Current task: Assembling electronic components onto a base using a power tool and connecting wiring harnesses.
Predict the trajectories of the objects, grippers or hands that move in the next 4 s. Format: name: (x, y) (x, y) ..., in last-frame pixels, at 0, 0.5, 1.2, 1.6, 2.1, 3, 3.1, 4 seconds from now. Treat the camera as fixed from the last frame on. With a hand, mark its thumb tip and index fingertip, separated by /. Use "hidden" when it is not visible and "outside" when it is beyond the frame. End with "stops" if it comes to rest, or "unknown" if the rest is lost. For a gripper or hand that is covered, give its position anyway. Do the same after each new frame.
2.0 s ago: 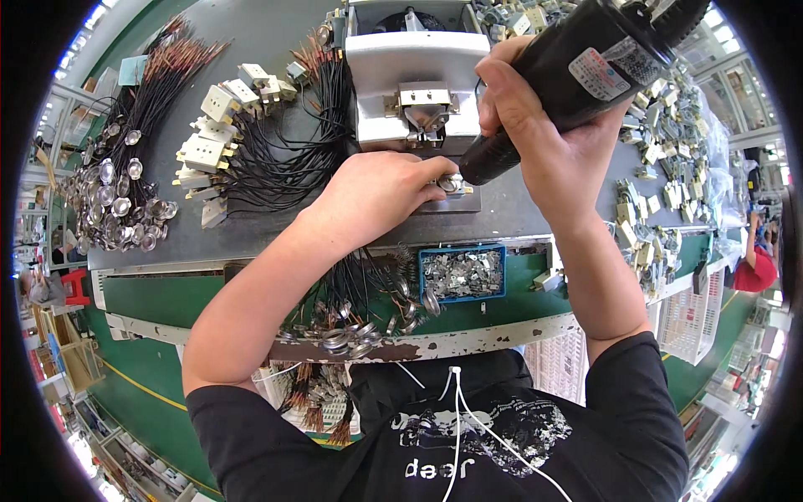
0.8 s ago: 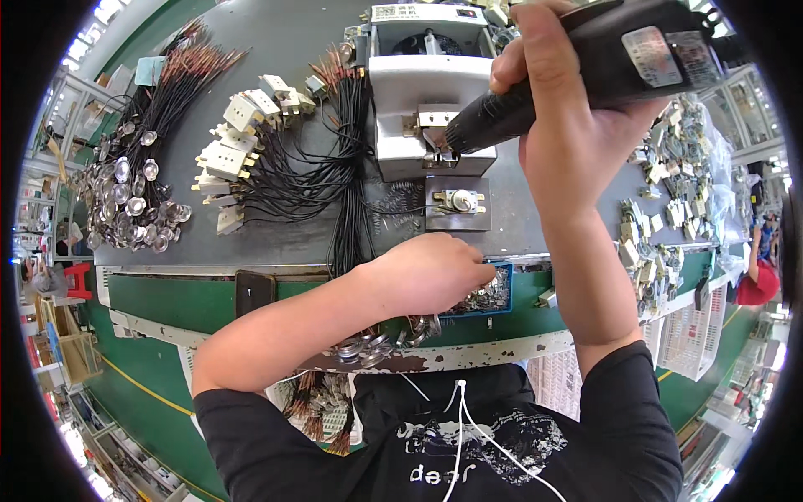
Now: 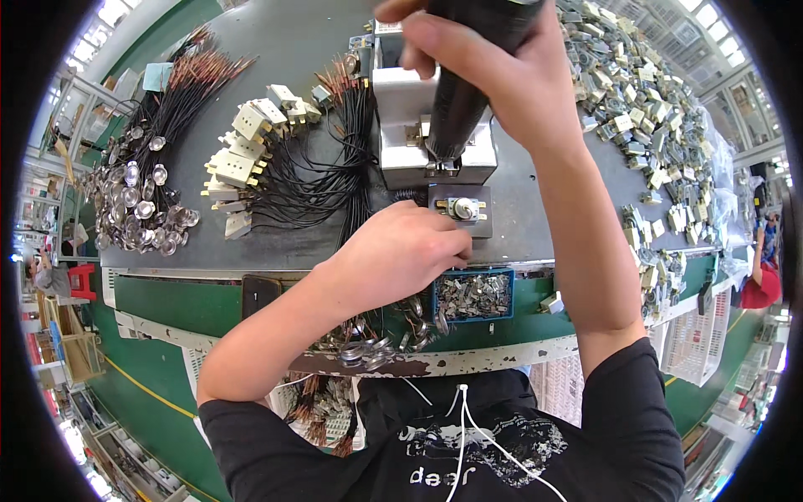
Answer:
black electric screwdriver: (474, 56) (527, 78) (529, 102) (524, 97) (488, 93) (615, 103) (589, 78) (543, 76)
left hand: (452, 267)/(456, 258) (444, 224)/(439, 216) (438, 226)/(441, 219) (438, 226)/(442, 219) (443, 217)/(430, 199) (457, 230)/(463, 204) (449, 236)/(461, 212) (322, 154)/(321, 134)
right hand: (398, 48)/outside (443, 86)/outside (440, 115)/(461, 88) (439, 102)/(470, 73) (415, 111)/(439, 78) (559, 50)/(567, 19) (556, 30)/(591, 9) (531, 144)/(522, 119)

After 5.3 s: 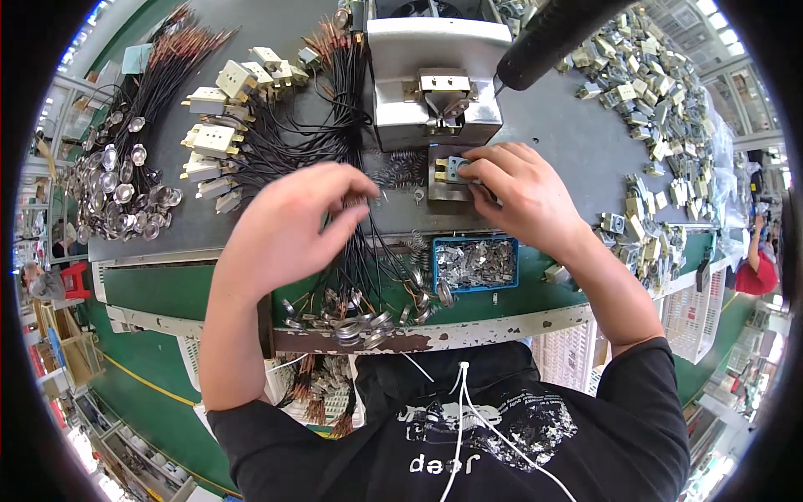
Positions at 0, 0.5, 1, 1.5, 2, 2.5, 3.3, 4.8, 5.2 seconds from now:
black electric screwdriver: (558, 31) (558, 31) (558, 31) (558, 31) (558, 31) (558, 31) (558, 31) (636, 64) (578, 13)
black lead with round metal disc: hidden hidden (491, 254) (490, 214) (499, 231) (512, 180) (492, 191) (455, 171) (457, 171)
left hand: (360, 209)/(363, 192) (358, 264)/(365, 258) (343, 268)/(349, 260) (442, 175)/(440, 158) (454, 178)/(452, 168) (445, 207)/(448, 190) (446, 214)/(441, 197) (444, 186)/(451, 160) (446, 186)/(452, 159)
right hand: (480, 188)/(469, 171) (433, 271)/(399, 259) (454, 261)/(467, 225) (506, 224)/(493, 205) (492, 254)/(487, 221) (510, 190)/(507, 159) (486, 217)/(479, 169) outside outside

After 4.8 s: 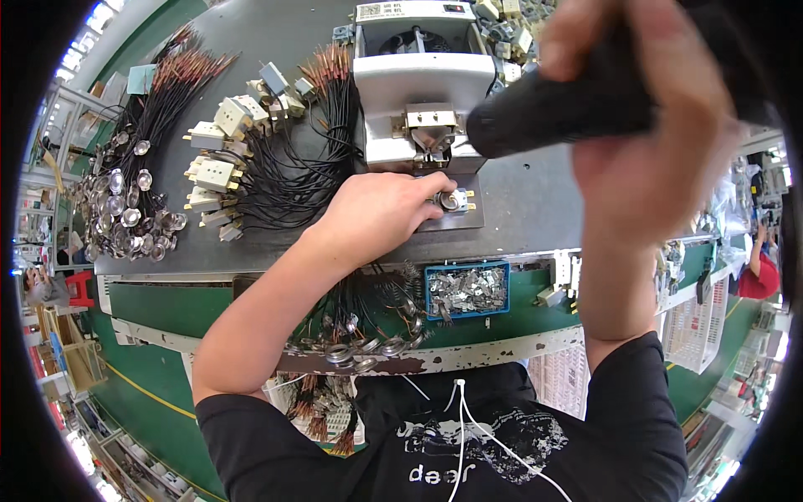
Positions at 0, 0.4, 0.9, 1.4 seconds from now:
black electric screwdriver: (609, 94) (551, 43) (496, 30) (579, 98)
right hand: (604, 3)/outside (447, 25)/(465, 12) (398, 47)/outside (507, 86)/(509, 67)

